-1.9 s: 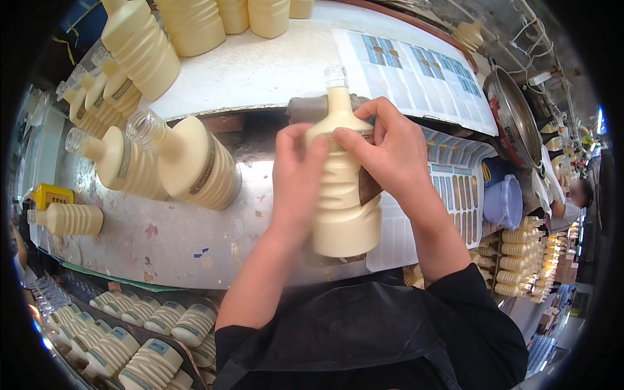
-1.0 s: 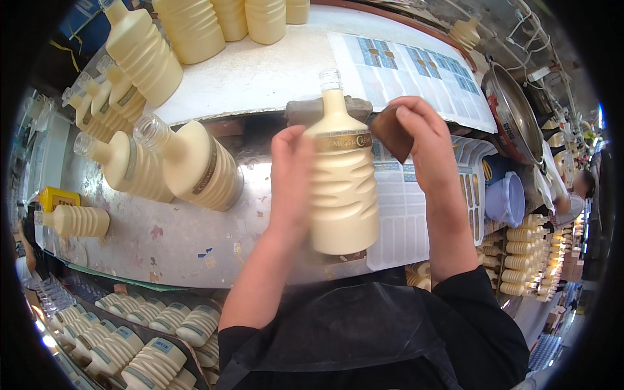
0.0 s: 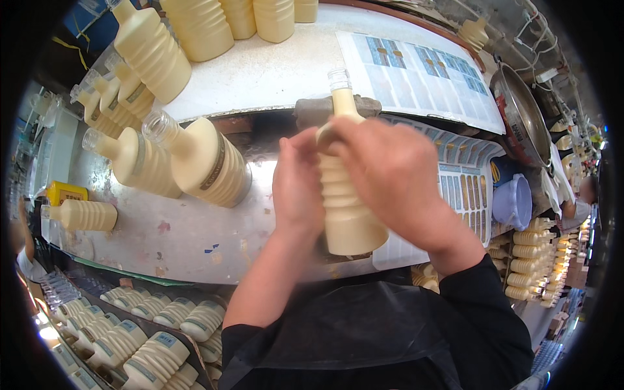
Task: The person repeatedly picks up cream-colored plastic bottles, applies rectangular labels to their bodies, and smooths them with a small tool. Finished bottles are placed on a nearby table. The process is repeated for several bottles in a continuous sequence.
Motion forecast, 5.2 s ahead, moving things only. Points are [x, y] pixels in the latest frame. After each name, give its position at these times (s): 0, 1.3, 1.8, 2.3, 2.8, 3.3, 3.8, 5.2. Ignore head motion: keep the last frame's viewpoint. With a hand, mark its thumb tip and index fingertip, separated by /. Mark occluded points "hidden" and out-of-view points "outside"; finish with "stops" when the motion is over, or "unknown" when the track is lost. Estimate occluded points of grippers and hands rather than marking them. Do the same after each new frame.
brown flat scraper: [327, 137] [380, 191] [375, 193] [383, 184] [382, 184] [378, 199] [381, 169] [331, 89]
left hand: [283, 138]/[316, 129] [321, 128]/[316, 125] [321, 126]/[313, 120] [328, 130]/[311, 119] [330, 132]/[310, 120] [334, 135]/[311, 120] [315, 126]/[308, 121] [373, 180]/[326, 137]
right hand: [349, 152]/[341, 132] [350, 135]/[347, 144] [342, 135]/[349, 146] [360, 122]/[345, 144] [364, 122]/[344, 139] [359, 134]/[348, 137] [382, 120]/[360, 127] [341, 108]/[342, 73]

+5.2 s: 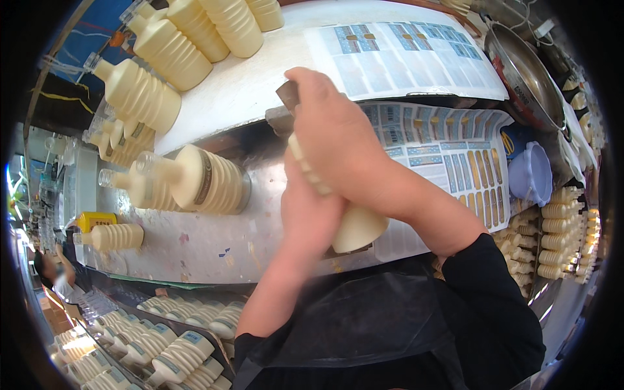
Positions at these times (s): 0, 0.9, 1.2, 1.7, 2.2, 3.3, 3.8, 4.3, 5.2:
cream ribbed bottle: [333, 185] [333, 176] [330, 177] [324, 189] [320, 172] [319, 169] stops
brown flat scraper: [289, 96] [343, 96] [325, 88] [393, 93] [436, 101] [464, 138] [448, 175] [431, 207] [452, 231]
left hand: [352, 174]/[304, 139] [293, 141]/[314, 135] [284, 142]/[309, 136] [280, 137]/[306, 129] [275, 144]/[298, 138] [322, 214]/[280, 179] [318, 211]/[277, 178] [315, 210]/[277, 178] [313, 208]/[276, 177]
right hand: [301, 111]/[298, 76] [353, 99]/[352, 71] [334, 100]/[333, 68] [293, 116]/[292, 93] [430, 69]/[426, 79] [468, 104]/[463, 90] [422, 212]/[420, 199] [432, 170]/[431, 157] [449, 199]/[450, 187]

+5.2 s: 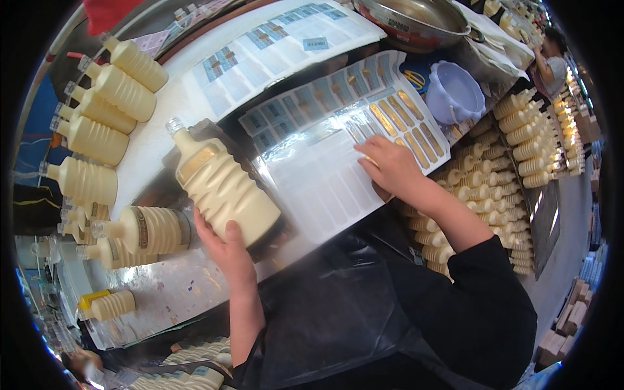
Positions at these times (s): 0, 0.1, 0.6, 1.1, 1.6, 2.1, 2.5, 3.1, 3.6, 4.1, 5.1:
brown flat scraper: [382, 189] [360, 156] [345, 132] [331, 112] [332, 81] [401, 25] [433, 4] [314, 233] [313, 235] [318, 214] [312, 231]
pale blue label strip with gold emblem: [304, 105] [304, 105] [305, 107] [305, 103] [302, 66] [382, 7] outside [233, 230] [250, 221] stops
left hand: [229, 222]/[198, 207] [230, 221]/[199, 207] [242, 226]/[205, 209] [242, 224]/[205, 206] [240, 227]/[203, 210] [258, 237]/[208, 209] [257, 236]/[206, 210] [218, 237]/[211, 215] [240, 224]/[215, 215] [230, 230]/[211, 217] [238, 231]/[215, 217]
right hand: [364, 161]/[360, 149] [341, 126]/[335, 113] [320, 97]/[315, 97] [318, 90]/[311, 87] [317, 53]/[313, 49] [424, 13]/[430, 16] outside [263, 199]/[264, 204] [274, 204]/[279, 209] [280, 187]/[275, 187] [265, 212]/[265, 194]

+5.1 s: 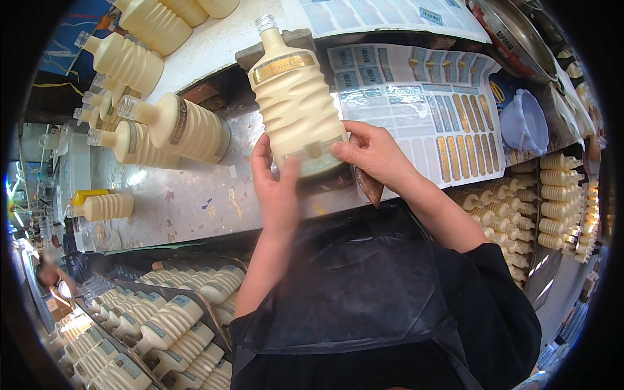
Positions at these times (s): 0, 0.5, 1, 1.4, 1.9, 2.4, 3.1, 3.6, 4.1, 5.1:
brown flat scraper: [369, 185] [375, 182] [370, 186] [370, 186] [370, 186] [373, 182] [384, 166] [383, 189] [381, 180] [371, 185]
pale blue label strip with gold emblem: [313, 150] [315, 148] [314, 149] [314, 148] [315, 149] [317, 148] [329, 144] [297, 152] [313, 151] [313, 150]
left hand: [293, 157]/[267, 135] [277, 157]/[271, 135] [288, 158]/[272, 135] [288, 158]/[270, 133] [289, 158]/[271, 134] [288, 160]/[274, 134] [320, 172]/[274, 137] [300, 174]/[272, 139] [303, 174]/[273, 140] [283, 160]/[276, 139]
right hand: [330, 146]/[330, 130] [339, 140]/[331, 128] [335, 146]/[329, 130] [335, 145]/[328, 129] [336, 145]/[330, 128] [338, 142]/[332, 129] [360, 121]/[343, 130] [356, 151]/[332, 128] [353, 140]/[334, 124] [344, 137]/[334, 123]

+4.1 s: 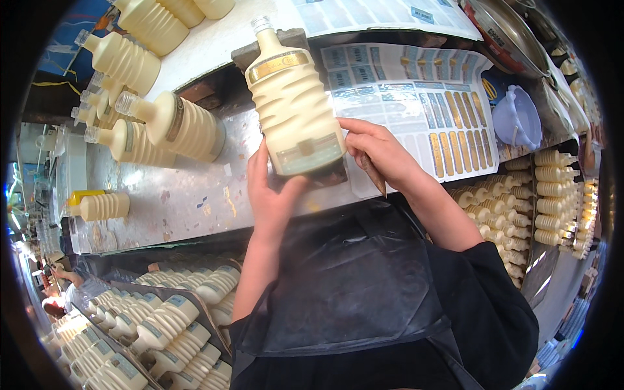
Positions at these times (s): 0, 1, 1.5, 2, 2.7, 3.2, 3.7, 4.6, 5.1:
brown flat scraper: [374, 175] [365, 181] [370, 183] [370, 197] [375, 172] [364, 182] [325, 151] [354, 141] [312, 163]
pale blue label strip with gold emblem: [306, 148] [307, 147] [297, 150] [287, 153] [316, 142] [311, 146] [299, 150] [309, 146] [327, 137]
left hand: [297, 171]/[267, 138] [277, 157]/[270, 137] [301, 169]/[261, 137] [296, 170]/[263, 137] [312, 167]/[268, 136] [287, 156]/[268, 137] [288, 153]/[263, 132] [274, 152]/[266, 131] [308, 163]/[272, 132]
right hand: [346, 136]/[327, 121] [337, 134]/[327, 121] [349, 145]/[327, 124] [347, 154]/[326, 125] [351, 127]/[335, 125] [331, 141]/[329, 119] [336, 141]/[329, 122] [359, 136]/[363, 114] [339, 178]/[327, 172]

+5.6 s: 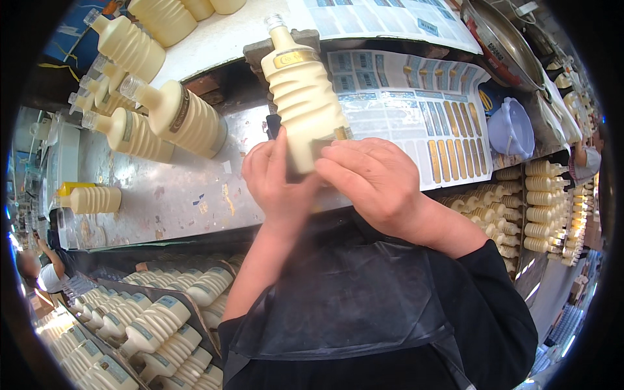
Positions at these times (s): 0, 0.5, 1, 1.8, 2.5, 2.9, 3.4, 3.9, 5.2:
brown flat scraper: [321, 150] [352, 140] [337, 169] [351, 134] [330, 168] [311, 171] [322, 153] [348, 155] [337, 82]
pale blue label strip with gold emblem: [337, 135] [323, 144] [310, 152] [311, 146] [324, 139] [332, 135] [318, 140] [316, 144] [321, 154]
left hand: [312, 163]/[284, 129] [318, 165]/[283, 131] [291, 150]/[269, 136] [277, 150]/[269, 132] [309, 166]/[272, 131] [314, 160]/[282, 130] [317, 165]/[280, 132] [276, 146]/[266, 132] [312, 173]/[286, 140]
right hand: [336, 187]/[325, 174] [348, 146]/[355, 126] [343, 155]/[348, 137] [355, 127]/[358, 110] [344, 173]/[342, 168] [340, 189]/[323, 175] [335, 159]/[337, 143] [350, 141]/[354, 132] [339, 67]/[334, 59]

